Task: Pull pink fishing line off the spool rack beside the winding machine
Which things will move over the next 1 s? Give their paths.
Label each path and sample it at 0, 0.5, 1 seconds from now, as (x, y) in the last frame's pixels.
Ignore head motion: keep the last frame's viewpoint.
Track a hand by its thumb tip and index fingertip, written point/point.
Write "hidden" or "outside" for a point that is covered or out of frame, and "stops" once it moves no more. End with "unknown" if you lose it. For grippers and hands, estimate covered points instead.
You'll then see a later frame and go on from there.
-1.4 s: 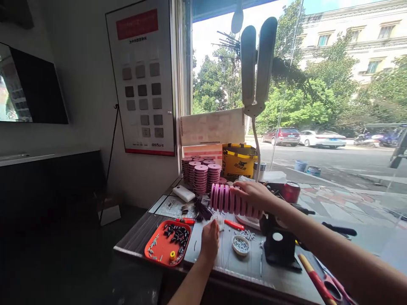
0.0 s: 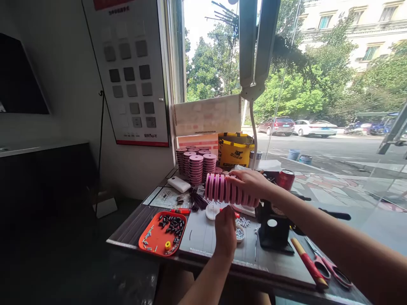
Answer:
thin pink fishing line: (229, 206) (226, 214) (256, 212)
left hand: (230, 203)/(232, 218) (229, 222)/(227, 218) (292, 256)/(292, 248)

